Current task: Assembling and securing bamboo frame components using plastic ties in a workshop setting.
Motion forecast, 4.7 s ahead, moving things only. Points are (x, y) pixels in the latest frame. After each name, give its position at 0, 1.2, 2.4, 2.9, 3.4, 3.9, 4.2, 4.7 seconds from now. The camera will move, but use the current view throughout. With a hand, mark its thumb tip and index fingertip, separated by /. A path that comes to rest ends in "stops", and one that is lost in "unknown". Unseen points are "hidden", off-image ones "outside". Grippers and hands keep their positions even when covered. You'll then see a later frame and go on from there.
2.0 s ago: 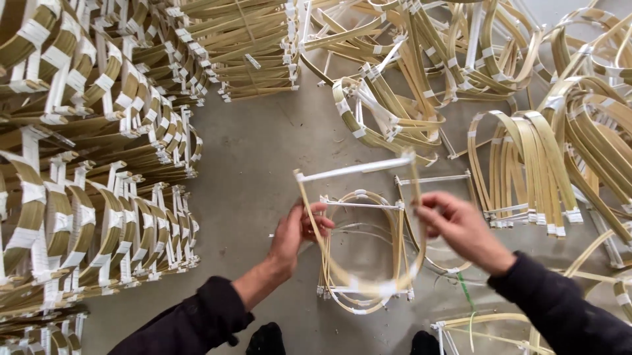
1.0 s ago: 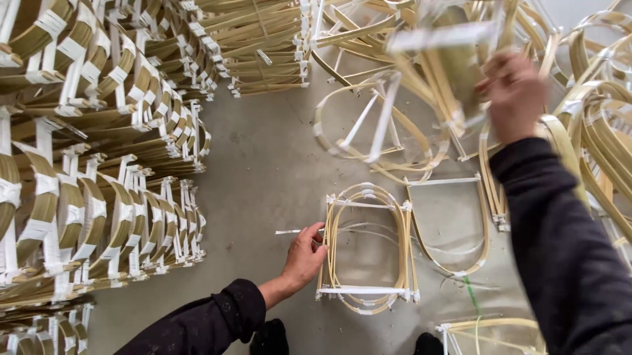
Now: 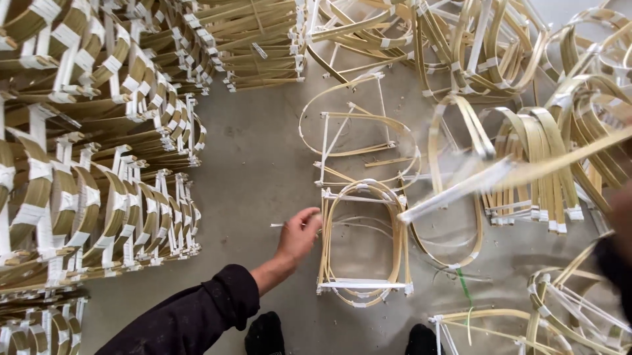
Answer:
U-shaped bamboo frame with white crossbar: hidden (501, 185) (384, 243) (374, 253) (374, 253) hidden hidden hidden
U-shaped bamboo frame with white crossbar: (457, 143) (457, 143) (457, 143) (457, 143) (462, 109) (378, 263) stops
U-shaped bamboo frame with white crossbar: (365, 151) (365, 151) (365, 151) (365, 151) (365, 151) (365, 151) (365, 151) (380, 152)
left hand: (318, 218)/(320, 212) (329, 249)/(326, 223) (344, 238)/(329, 210) (341, 241)/(330, 203) (338, 237)/(336, 215) (323, 223)/(335, 227) (341, 233)/(339, 223) (345, 232)/(336, 210)

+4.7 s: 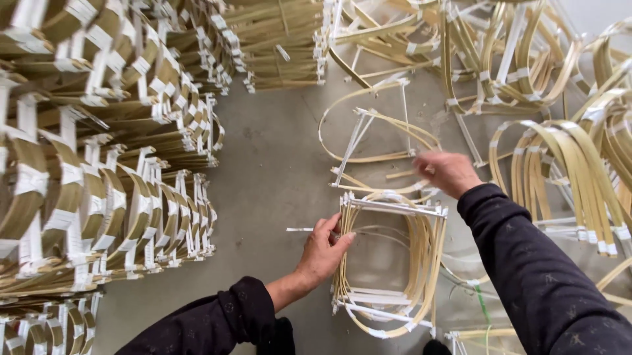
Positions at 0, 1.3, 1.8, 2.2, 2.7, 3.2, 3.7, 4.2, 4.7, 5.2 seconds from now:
stack of U-shaped bamboo frames: (388, 261) (388, 261) (388, 261) (388, 261) (388, 261) (395, 257) (409, 265) stops
U-shaped bamboo frame with white crossbar: (390, 155) (386, 263) (386, 263) hidden hidden hidden hidden hidden hidden hidden
U-shaped bamboo frame with white crossbar: (391, 155) (391, 155) (419, 138) (391, 261) (395, 259) hidden hidden hidden hidden hidden
clear plastic tie: hidden hidden hidden hidden hidden hidden (338, 240) (317, 259) (335, 267) (357, 258)
left hand: (352, 236)/(343, 213) (340, 237)/(338, 224) (349, 244)/(349, 225) (337, 223)/(344, 227) (353, 225)/(333, 205) (341, 231)/(372, 236) (325, 253)/(328, 248) (288, 276)/(285, 275) (324, 274)/(334, 265) (332, 259)/(339, 254)
right hand: (423, 179)/(413, 169) (450, 183)/(446, 162) (456, 174)/(448, 156) (397, 342)/(386, 311) (457, 257)/(454, 235) (449, 233)/(416, 237) (449, 228)/(436, 217) (381, 255)/(378, 243) (405, 263)/(402, 255) (390, 264)/(376, 254)

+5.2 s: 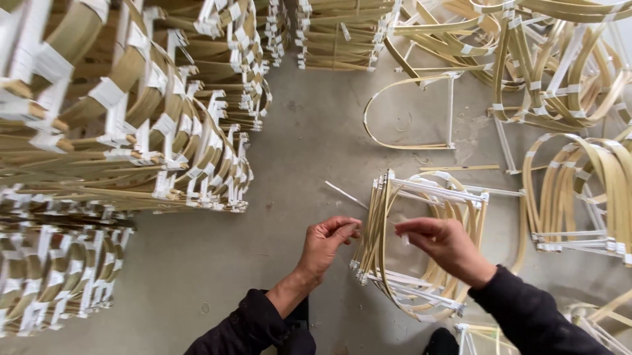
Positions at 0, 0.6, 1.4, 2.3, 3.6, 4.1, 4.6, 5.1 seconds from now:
clear plastic tie: (377, 231) (388, 235) (398, 234) (399, 222) hidden hidden hidden (393, 222)
left hand: (353, 228)/(360, 225) (388, 240)/(393, 238) (398, 252)/(406, 243) (374, 216)/(384, 227) unknown
right hand: (410, 240)/(396, 229) (396, 241)/(390, 231) (396, 238)/(399, 233) (416, 213)/(410, 216) unknown

